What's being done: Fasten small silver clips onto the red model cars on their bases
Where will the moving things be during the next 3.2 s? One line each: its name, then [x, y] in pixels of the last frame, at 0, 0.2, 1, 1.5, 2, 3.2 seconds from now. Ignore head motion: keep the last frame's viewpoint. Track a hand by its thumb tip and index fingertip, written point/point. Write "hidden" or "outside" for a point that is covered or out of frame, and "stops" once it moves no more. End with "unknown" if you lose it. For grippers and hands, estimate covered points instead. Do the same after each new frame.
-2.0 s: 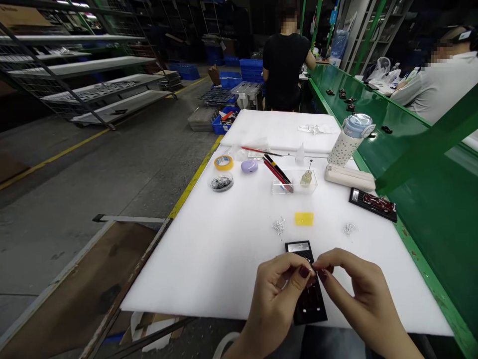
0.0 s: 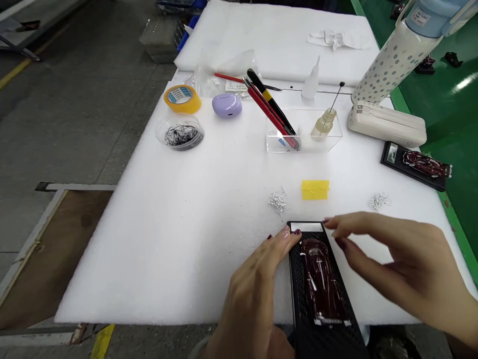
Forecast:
red model car on black base: [323, 283] [321, 284] [322, 287] [323, 287] [323, 287] [327, 272]
left hand: [304, 336]/[287, 237] [310, 341]/[284, 236] [314, 335]/[281, 238] [313, 329]/[278, 236] [308, 321]/[277, 237] outside/[295, 243]
right hand: [339, 231]/[332, 228] [336, 251]/[327, 252] [338, 253]/[322, 253] [337, 252]/[322, 252] [339, 255]/[322, 245] [358, 266]/[343, 244]

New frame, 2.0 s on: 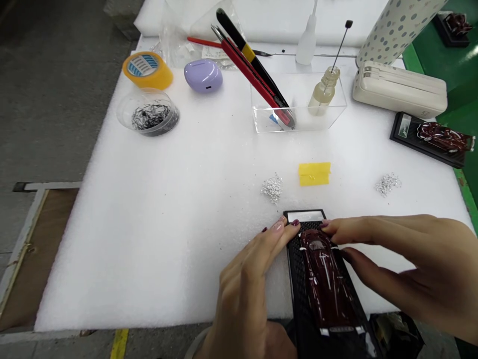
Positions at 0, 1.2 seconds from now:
red model car on black base: [326, 280] [331, 265]
left hand: [311, 324]/[272, 231] outside/[293, 239]
right hand: [346, 249]/[326, 239] [368, 259]/[351, 237]

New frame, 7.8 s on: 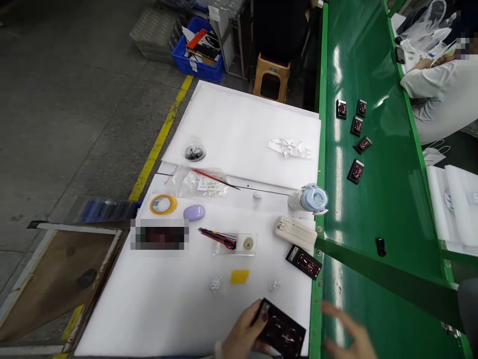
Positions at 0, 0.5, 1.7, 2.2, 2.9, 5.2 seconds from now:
red model car on black base: [282, 329] [118, 305] [147, 260] [150, 260] [149, 260] [150, 256]
red model car on black base: [356, 171] [358, 174] outside [140, 335] [110, 318] hidden
left hand: [269, 312]/[270, 311] [95, 294]/[100, 297] [126, 253]/[116, 257] [116, 313]/[130, 312] [71, 313]/[88, 306] unknown

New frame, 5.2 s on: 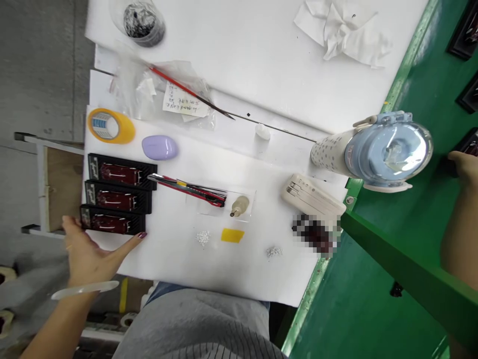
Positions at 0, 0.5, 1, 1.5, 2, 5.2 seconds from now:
red model car on black base: hidden [395, 300] [151, 282] [132, 249] [131, 231] [111, 234]

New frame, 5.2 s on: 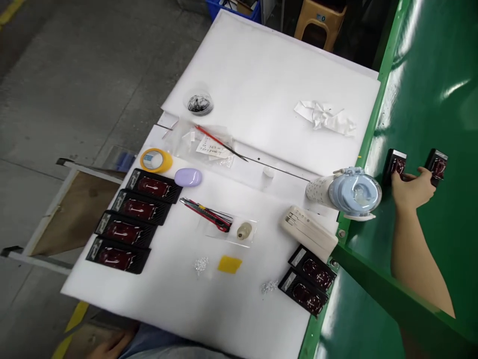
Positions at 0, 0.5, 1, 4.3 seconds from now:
red model car on black base: [394, 167] [326, 232] [229, 327] [204, 323]

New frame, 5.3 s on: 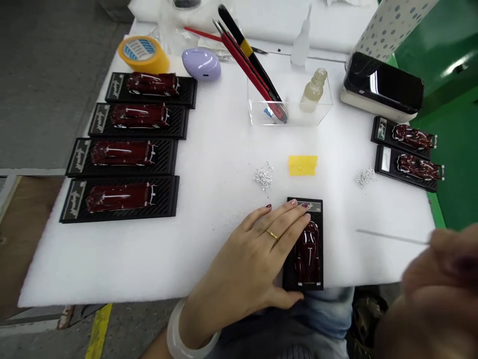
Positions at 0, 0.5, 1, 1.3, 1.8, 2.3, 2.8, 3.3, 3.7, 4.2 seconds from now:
thin glue needle with black end: hidden [341, 46] [344, 158] [346, 220] [347, 219] outside [332, 69] stops
left hand: [309, 298]/[307, 219] [307, 302]/[310, 216] [306, 301]/[305, 215] [308, 301]/[306, 217] [308, 300]/[305, 216] [303, 299]/[306, 219] [293, 295]/[304, 222] [293, 290]/[305, 222] [291, 292]/[304, 221] [282, 282]/[302, 220]

